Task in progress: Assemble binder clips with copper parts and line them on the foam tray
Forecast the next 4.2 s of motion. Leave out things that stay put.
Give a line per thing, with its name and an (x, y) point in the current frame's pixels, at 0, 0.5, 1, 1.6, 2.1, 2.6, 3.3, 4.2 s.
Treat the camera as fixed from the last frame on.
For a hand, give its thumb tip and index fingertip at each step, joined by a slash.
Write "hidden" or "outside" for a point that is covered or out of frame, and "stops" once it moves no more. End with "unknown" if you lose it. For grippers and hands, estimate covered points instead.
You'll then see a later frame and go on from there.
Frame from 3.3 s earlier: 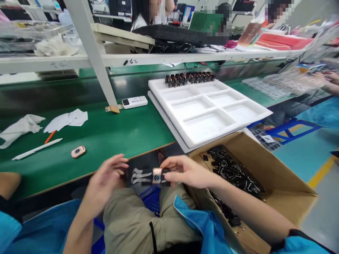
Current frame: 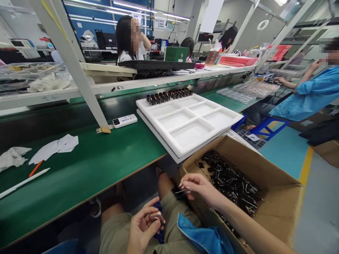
copper watch-case part: (156, 217) (143, 209) (135, 197) (136, 197) (111, 212) (104, 218) (142, 201) (141, 205)
black binder clip: (179, 193) (144, 198) (148, 189) (145, 194) (118, 218) (102, 231) (136, 212) (131, 209)
black binder clip: hidden hidden hidden hidden hidden hidden (171, 193) (151, 200)
left hand: (160, 219)/(157, 213) (147, 212)/(144, 205) (140, 197)/(139, 192) (142, 196)/(138, 190) (114, 212)/(110, 201) (103, 218)/(103, 213) (141, 201)/(141, 190) (144, 205)/(146, 197)
right hand: (182, 183)/(182, 187) (147, 206)/(149, 199) (153, 185)/(153, 190) (151, 189)/(152, 196) (198, 183)/(197, 188) unknown

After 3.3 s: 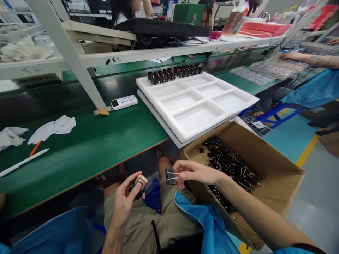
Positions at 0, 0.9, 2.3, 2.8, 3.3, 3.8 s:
copper watch-case part: (141, 182) (141, 185) (150, 76) (150, 80) stops
black binder clip: (136, 191) (130, 189) (144, 77) hidden hidden hidden
black binder clip: (171, 176) (150, 181) (151, 76) hidden hidden hidden
left hand: (140, 182)/(140, 172) (143, 185)/(145, 178) (120, 186)/(120, 182) (118, 187)/(119, 183) (120, 190)/(120, 183) (117, 193)/(117, 186)
right hand: (181, 175)/(175, 175) (155, 179)/(150, 179) (147, 81)/(150, 79) (183, 81)/(187, 73) unknown

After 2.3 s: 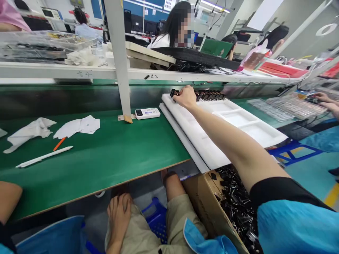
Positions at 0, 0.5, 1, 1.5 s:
left hand: (126, 200)/(126, 194) (124, 201)/(124, 195) (124, 204)/(125, 196) (121, 207)/(122, 198)
right hand: (176, 97)/(179, 96) (223, 107)/(227, 100) unknown

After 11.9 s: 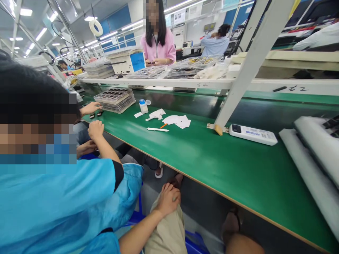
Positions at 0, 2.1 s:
right hand: (92, 125)/(95, 134) (99, 135)/(95, 134)

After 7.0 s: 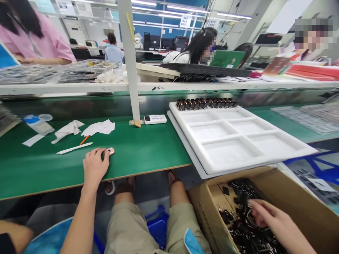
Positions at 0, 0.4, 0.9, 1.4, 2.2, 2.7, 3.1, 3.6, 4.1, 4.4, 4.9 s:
copper watch-case part: (110, 151) (126, 148) (134, 150) (134, 152) (131, 145) (132, 146) (137, 154) (134, 154) (135, 153) (136, 153) (137, 155)
black binder clip: hidden (177, 184) (145, 150) (141, 152) (129, 154) (131, 155) (131, 159) stops
black binder clip: hidden hidden hidden hidden hidden hidden hidden (148, 146) (145, 157) (146, 154) (145, 154)
left hand: (108, 151)/(106, 151) (124, 149)/(121, 146) (135, 150)/(133, 146) (137, 152)/(135, 147) (134, 150)/(131, 142) (138, 149)/(133, 142) (140, 156)/(140, 149) (135, 153)/(136, 149) (136, 153)/(137, 150) (138, 154)/(138, 150) (140, 156)/(141, 150)

